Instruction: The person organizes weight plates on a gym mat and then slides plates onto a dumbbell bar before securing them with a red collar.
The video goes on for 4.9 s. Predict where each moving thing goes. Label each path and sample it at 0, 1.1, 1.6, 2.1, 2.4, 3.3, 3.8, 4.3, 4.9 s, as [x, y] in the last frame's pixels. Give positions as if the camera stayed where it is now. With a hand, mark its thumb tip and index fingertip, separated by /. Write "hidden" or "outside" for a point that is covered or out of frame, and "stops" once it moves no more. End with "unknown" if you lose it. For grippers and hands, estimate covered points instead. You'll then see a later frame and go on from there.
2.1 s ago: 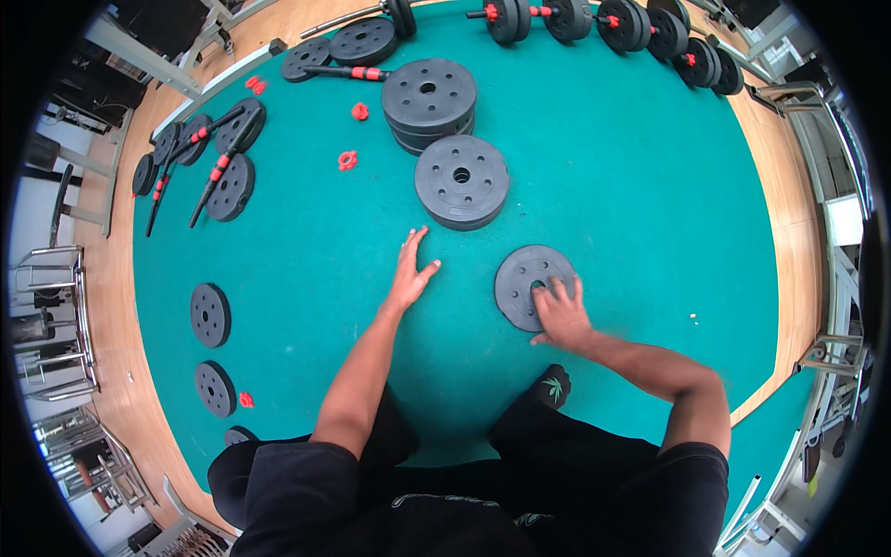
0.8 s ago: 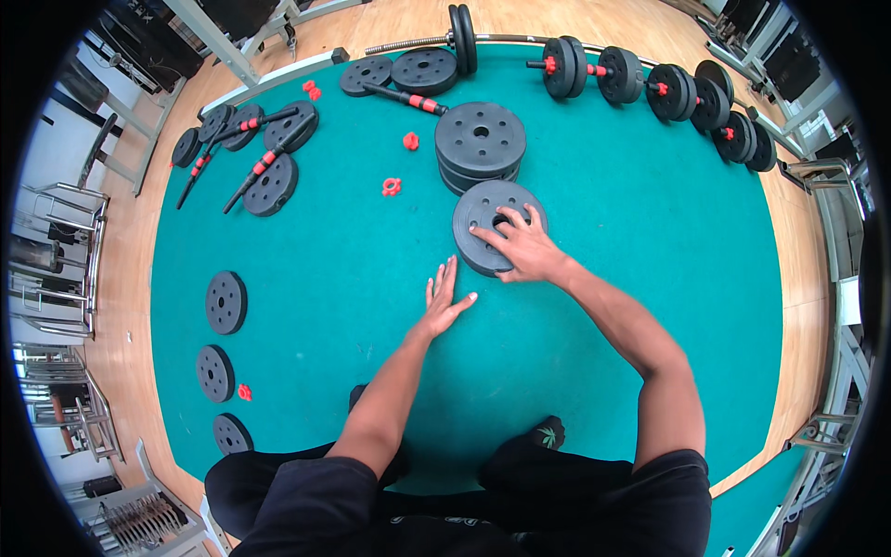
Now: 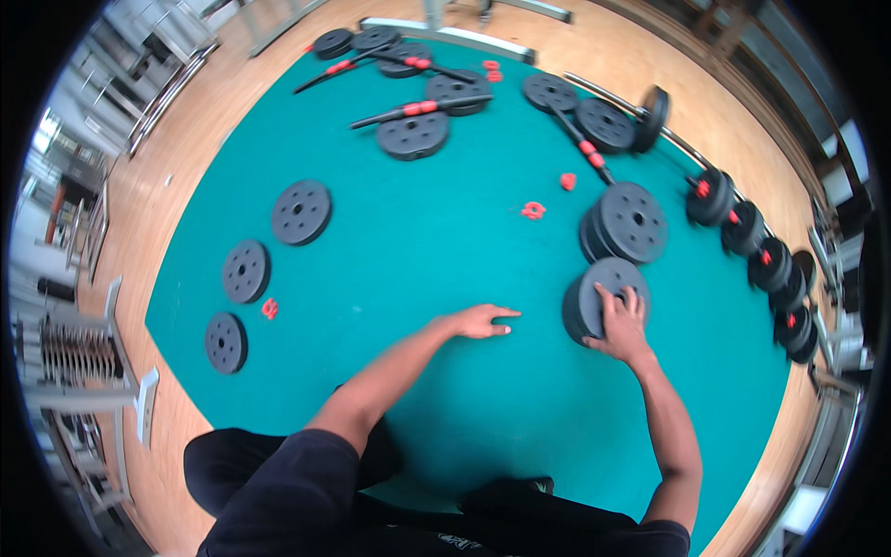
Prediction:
small gray weight plate: [226, 343] [226, 343] [225, 339] [231, 341] [267, 340] [270, 306] [285, 241] [292, 200] [295, 186]
gray weight plate: [245, 272] [245, 272] [245, 272] [245, 272] [249, 270] [320, 177] [330, 187] [370, 203] [376, 212]
gray weight plate: [301, 212] [301, 212] [298, 211] [363, 192] [442, 212] stops
red screw collar: [270, 309] hidden hidden hidden hidden hidden hidden hidden [371, 162]
left hand: [509, 332]/[516, 316] [286, 321]/[281, 309] [242, 341]/[230, 348] [262, 339]/[240, 352] [303, 361]/[273, 354] [293, 311]/[274, 330] [309, 255]/[283, 266] [317, 214]/[299, 225] [379, 174]/[378, 165]
right hand: [590, 342]/[601, 285] [364, 254]/[357, 240] [313, 247]/[297, 222] [353, 234]/[344, 210] [277, 299]/[248, 280] [318, 213]/[313, 173] [326, 223]/[322, 184] [379, 245]/[360, 202] [390, 211]/[379, 201]

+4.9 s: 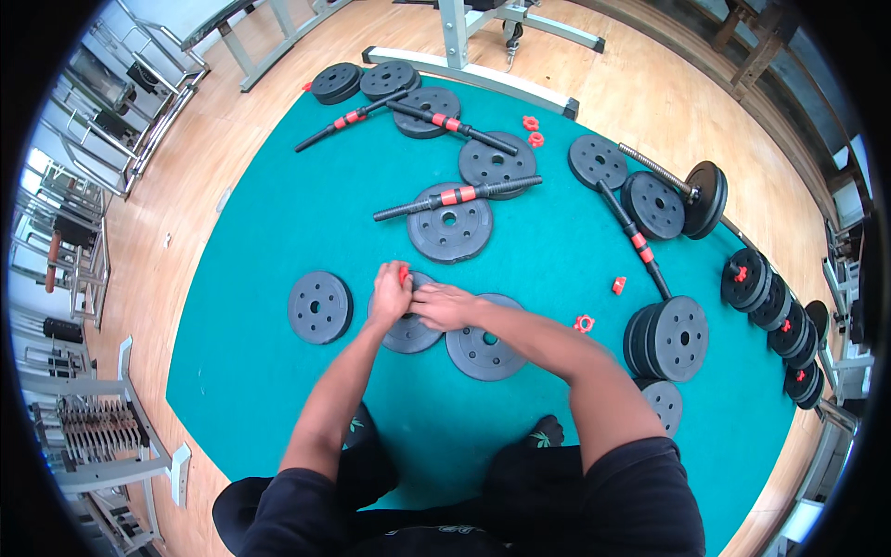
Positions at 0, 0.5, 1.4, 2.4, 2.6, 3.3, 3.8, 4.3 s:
thick gray weight plate: [450, 221] [450, 221] [450, 221] [447, 222] [455, 213] [455, 228] [466, 234] [468, 234]
thick gray weight plate: [498, 164] [498, 164] [541, 239] [548, 265] stops
black dumbbell bar with red grip: [458, 196] [458, 196] [472, 222] [573, 277] [576, 286] [545, 269] [508, 248] [514, 243]
red screw collar: [404, 274] [438, 267] stops
left hand: [411, 277]/[407, 264] [460, 295]/[450, 261] [459, 295]/[444, 255] [472, 260]/[466, 210] [471, 211]/[461, 186] [447, 198]/[446, 199] [473, 211]/[465, 208] [475, 217]/[450, 219]
right hand: [427, 324]/[414, 310] [512, 206]/[504, 178] [524, 260]/[532, 241] [580, 301]/[599, 298] [582, 305]/[602, 298] [558, 290]/[580, 279] [521, 265]/[541, 250] [524, 306]/[527, 288]

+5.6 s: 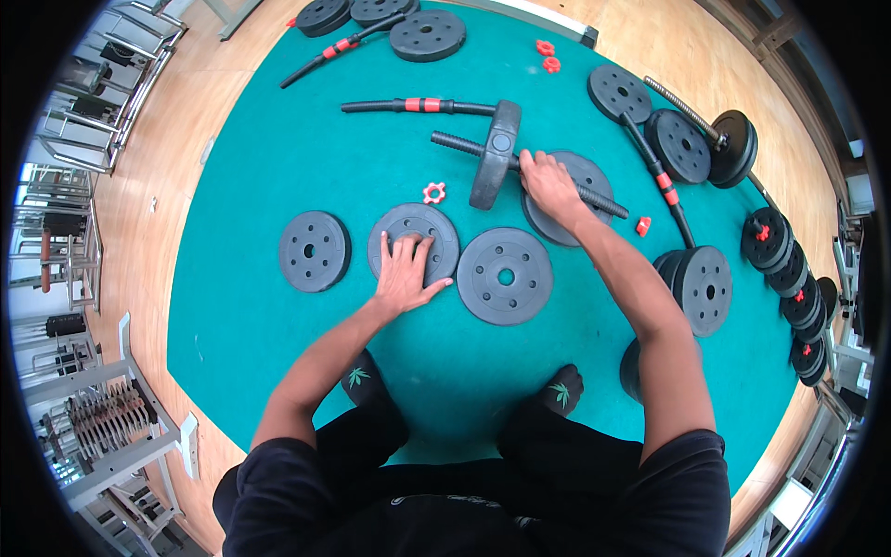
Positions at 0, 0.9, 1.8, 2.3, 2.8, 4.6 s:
gray weight plate: [414, 245] [414, 245] [414, 245] [412, 248] [403, 189] [440, 166]
thick gray weight plate: [496, 155] [495, 152] [496, 151] [495, 152] [500, 155] [467, 165]
red screw collar: [434, 192] [542, 254] [583, 322] stops
left hand: [448, 277]/[428, 232] [523, 255]/[513, 238] [440, 311]/[454, 286] [436, 294]/[430, 255] [416, 201]/[393, 183] [441, 134]/[424, 119]
right hand: [528, 172]/[529, 165] [531, 168]/[529, 160] [533, 167]/[529, 160] [533, 165]/[529, 158] [535, 170]/[530, 161] [509, 172]/[509, 158]

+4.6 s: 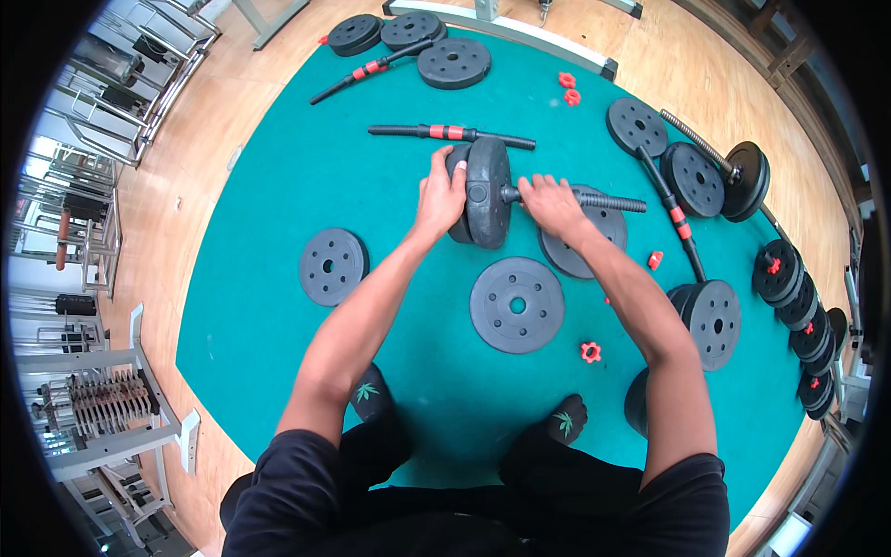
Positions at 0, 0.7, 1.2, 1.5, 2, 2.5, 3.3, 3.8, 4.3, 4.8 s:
gray weight plate: [461, 192] [475, 191] [486, 204] [493, 207] [488, 219] [510, 232] [446, 247] [437, 233] [435, 233] [455, 234]
thick gray weight plate: [487, 192] [499, 189] [515, 197] [521, 191] [489, 185] [489, 212] [408, 240] [402, 226] [398, 226] [423, 231]
black dumbbell bar with red grip: [542, 196] [549, 189] [556, 181] [543, 165] [480, 154] [459, 182] [377, 233] [366, 227] [363, 224] [385, 234]
left hand: [463, 161]/[448, 145] [462, 208]/[463, 186] [477, 219]/[465, 211] [491, 225]/[480, 222] [505, 232]/[507, 248] [512, 314]/[495, 321] [398, 242]/[399, 234] [382, 235]/[389, 214] [365, 247]/[394, 181] [396, 250]/[403, 225]
right hand: [527, 202]/[528, 188] [528, 199]/[529, 181] [537, 197]/[529, 174] [559, 187]/[563, 172] [519, 235]/[522, 239] [511, 252]/[513, 234] [479, 263]/[481, 242] [465, 244]/[466, 225] [460, 250]/[464, 224] [477, 245]/[477, 221]

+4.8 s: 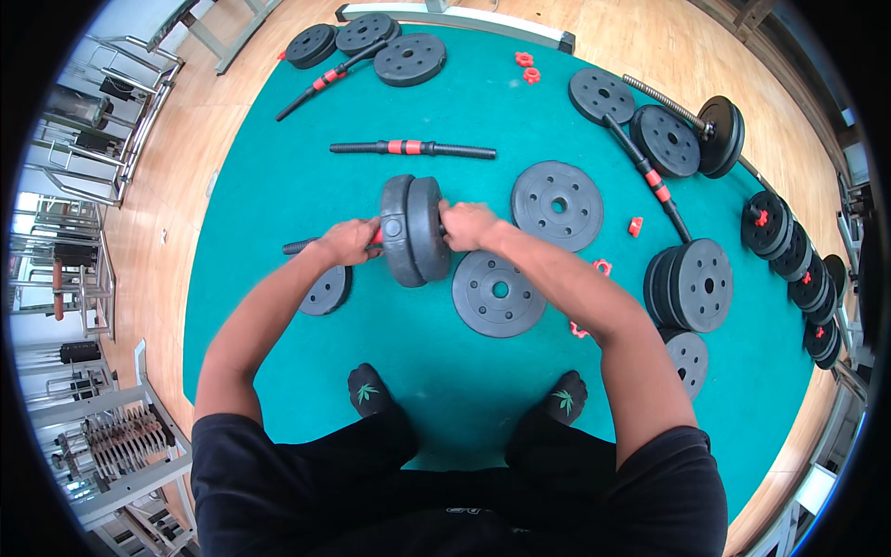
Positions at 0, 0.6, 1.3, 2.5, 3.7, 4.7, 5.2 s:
gray weight plate: [429, 228] [431, 222] [425, 221] [442, 221] [444, 218] stops
thick gray weight plate: [398, 230] [400, 228] [390, 225] [413, 227] [418, 226] stops
red screw collar: [578, 329] [578, 329] [526, 245] [472, 213] [460, 214] [443, 219] [453, 218]
left hand: [375, 252]/[379, 227] [384, 246]/[376, 236] [374, 246]/[367, 241] [391, 246]/[385, 240] stops
right hand: [453, 236]/[451, 213] [475, 228]/[475, 198] [514, 256]/[523, 247] [481, 199]/[482, 216] [494, 232]/[474, 224] [461, 229]/[453, 201] [462, 212]/[457, 208]

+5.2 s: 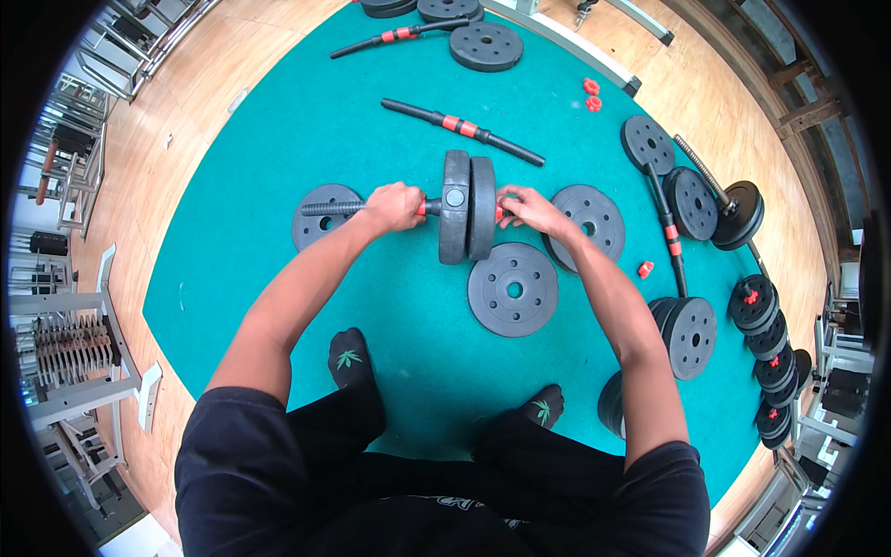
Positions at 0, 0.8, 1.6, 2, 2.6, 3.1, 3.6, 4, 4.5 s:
left hand: [416, 219]/[411, 210] [420, 210]/[413, 199] [425, 215]/[426, 194] [430, 224]/[423, 217] [425, 206]/[425, 199] [425, 220]/[420, 215] [424, 215]/[419, 207] [421, 209]/[421, 204] [421, 200]/[418, 197]
right hand: [498, 206]/[492, 201] [491, 200]/[490, 216] [488, 203]/[489, 204] [494, 213]/[494, 200] [488, 218]/[491, 209] [496, 225]/[496, 202] [493, 213]/[495, 198] [494, 206]/[491, 178] [491, 204]/[494, 192]

